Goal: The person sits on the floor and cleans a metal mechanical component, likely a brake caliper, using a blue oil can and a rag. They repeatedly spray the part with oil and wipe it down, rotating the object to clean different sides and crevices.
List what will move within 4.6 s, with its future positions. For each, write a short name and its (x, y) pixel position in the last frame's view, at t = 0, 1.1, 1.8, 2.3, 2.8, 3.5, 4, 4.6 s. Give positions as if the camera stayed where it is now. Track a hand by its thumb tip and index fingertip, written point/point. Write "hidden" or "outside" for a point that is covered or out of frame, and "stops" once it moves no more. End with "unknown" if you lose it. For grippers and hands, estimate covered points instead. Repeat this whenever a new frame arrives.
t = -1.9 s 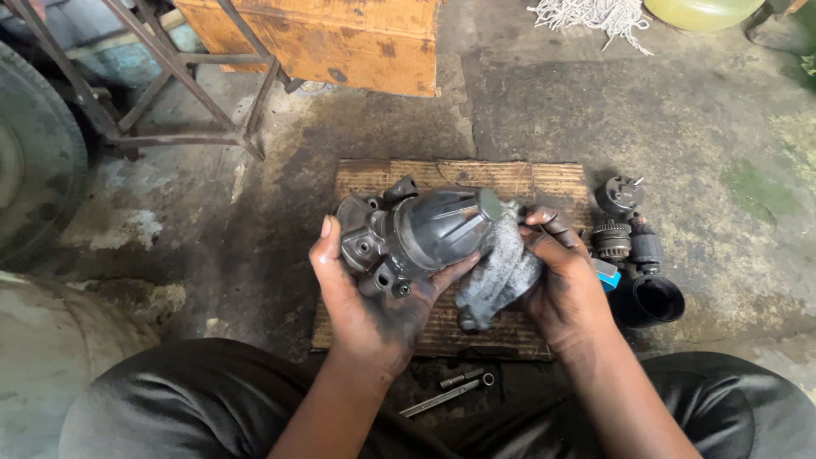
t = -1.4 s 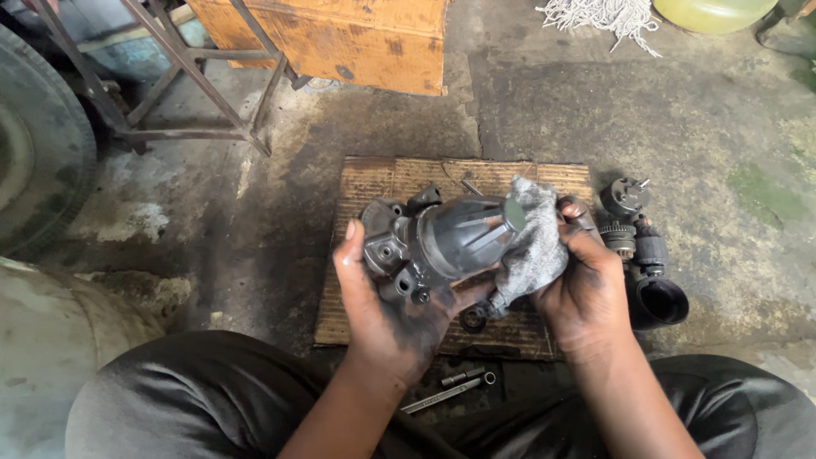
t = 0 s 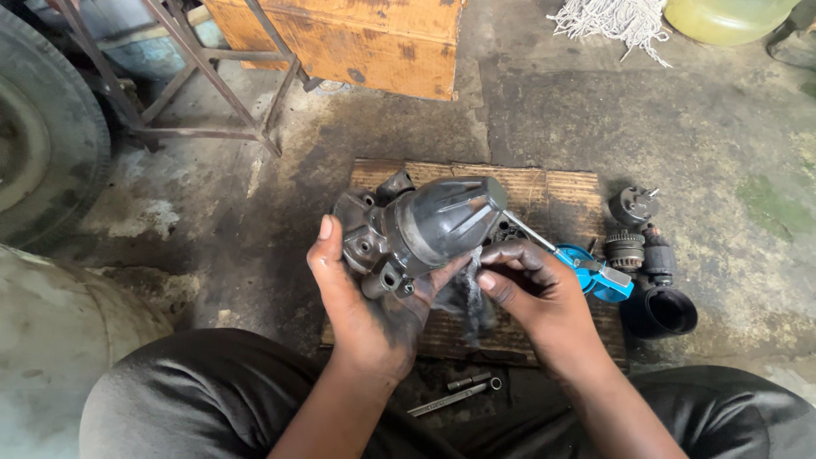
dark gray cone-shaped metal housing: (418, 232) (434, 248) (434, 245) (478, 256) (497, 274) (497, 275) (509, 298) (428, 236)
greasy gray rag: (465, 296) (539, 292) (572, 266) (549, 268) (541, 300) (531, 302) (552, 326) (505, 337)
left hand: (317, 221)/(408, 192) (343, 223)/(423, 201) (355, 228)/(421, 212) (495, 313)/(462, 223) (515, 365)/(479, 231) (508, 358)/(467, 229) (509, 389)/(480, 240) (365, 284)/(379, 189)
right hand: (486, 280)/(482, 267) (575, 257)/(569, 219) (592, 244)/(601, 223) (568, 281)/(564, 259) (564, 334)/(547, 310) (540, 337)/(536, 320) (556, 364)/(557, 334) (494, 368)/(505, 341)

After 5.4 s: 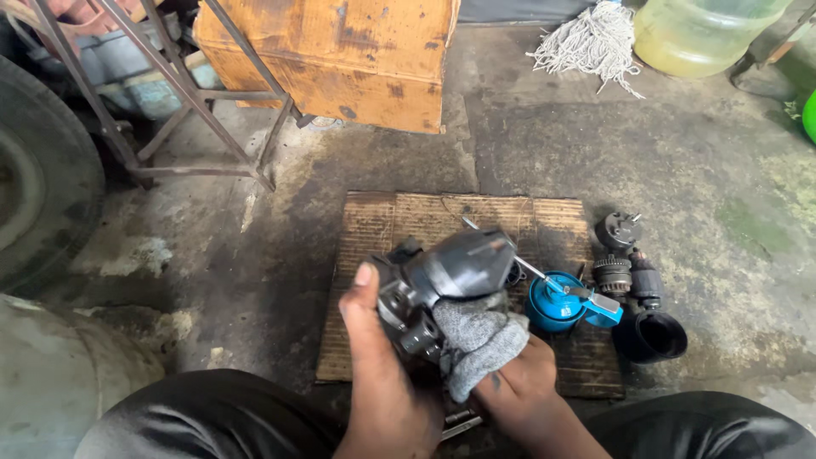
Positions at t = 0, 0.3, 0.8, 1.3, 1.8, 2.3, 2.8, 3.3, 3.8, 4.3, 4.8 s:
dark gray cone-shaped metal housing: (442, 283) (420, 267) (449, 268) (433, 270) (455, 265) (429, 269) (423, 262) (423, 256) (446, 264) (486, 291) (485, 305)
greasy gray rag: (481, 340) (488, 342) (477, 323) (535, 274) (588, 309) (456, 330) (450, 345) (566, 341) (452, 328) (472, 367) (541, 356)
left hand: (355, 273)/(431, 261) (324, 262)/(409, 243) (353, 272)/(434, 260) (365, 277)/(417, 242) (425, 313)/(418, 237) (431, 290)/(399, 248) (406, 279)/(390, 235) (393, 270)/(385, 226) (414, 274)/(410, 247) (445, 289)/(474, 277) (433, 288)/(482, 285)
right hand: (460, 366)/(459, 351) (473, 375)/(480, 359) (466, 357)/(466, 337) (571, 285)/(572, 259) (601, 321)/(614, 289) (485, 377)/(461, 342) (470, 386)/(462, 358) (589, 296)/(597, 280) (494, 354)/(481, 325) (494, 365)/(474, 335) (573, 314)/(574, 304)

